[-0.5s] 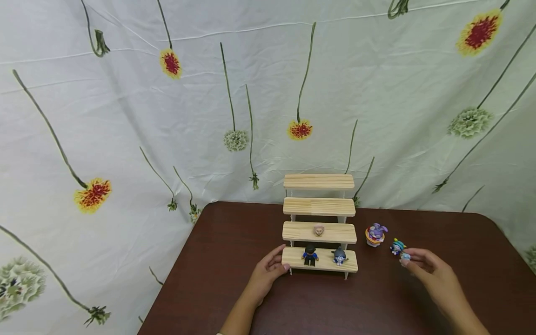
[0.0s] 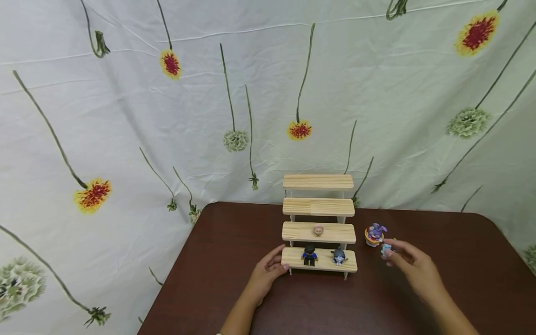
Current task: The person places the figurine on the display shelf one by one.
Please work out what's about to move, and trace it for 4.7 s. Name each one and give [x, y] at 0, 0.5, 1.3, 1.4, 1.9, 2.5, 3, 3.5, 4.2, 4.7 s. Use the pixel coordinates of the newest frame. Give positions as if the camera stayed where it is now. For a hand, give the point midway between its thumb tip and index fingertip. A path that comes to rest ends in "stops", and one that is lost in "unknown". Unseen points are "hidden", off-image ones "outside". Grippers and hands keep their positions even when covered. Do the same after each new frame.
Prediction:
small light blue figurine: [386, 250] [372, 242] [356, 234] [354, 235] [352, 233] [351, 231] [350, 231] [348, 230] stops
right hand: [373, 245] [360, 238] [342, 232] [341, 232] [339, 230] [336, 228] [336, 227] stops

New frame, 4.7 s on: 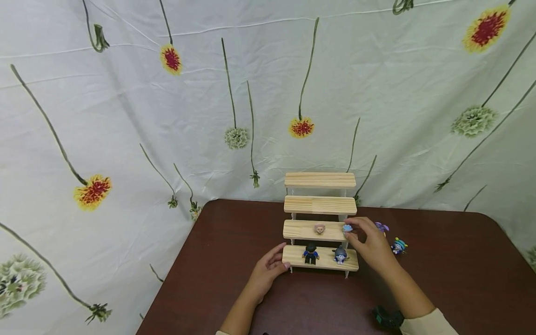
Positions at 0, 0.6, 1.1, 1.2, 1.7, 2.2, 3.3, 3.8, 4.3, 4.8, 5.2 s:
purple bunny dessert figurine: [382, 228] [382, 228] [382, 228] [382, 228] [382, 228] [375, 233] [377, 233] [378, 231] [379, 221] [378, 211] [371, 205]
right hand: [333, 227] [340, 222] [361, 215] [364, 214] [371, 215] [366, 222] [366, 228] [368, 225] [370, 215] [370, 204] [361, 198]

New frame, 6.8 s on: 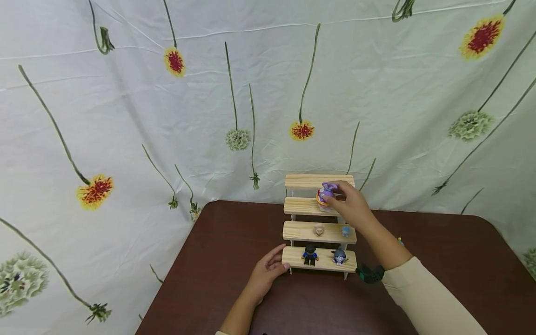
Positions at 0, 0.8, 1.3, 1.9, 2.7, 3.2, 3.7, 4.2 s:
right hand: [314, 191] [308, 190] [320, 191] [349, 202] [378, 229] [384, 231] [384, 239] [384, 241]

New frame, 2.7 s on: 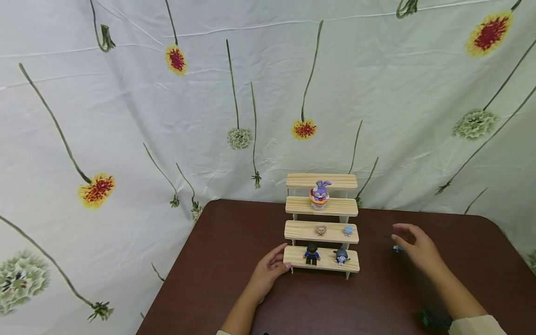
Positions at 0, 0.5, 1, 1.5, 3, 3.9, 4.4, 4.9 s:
figurine with teal and yellow hat: [397, 248] [397, 248] [401, 244] [401, 244] [393, 225] [385, 209] [374, 197] [364, 183]
right hand: [381, 228] [387, 230] [386, 239] [386, 240] [379, 220] [370, 205] [363, 191] [352, 178]

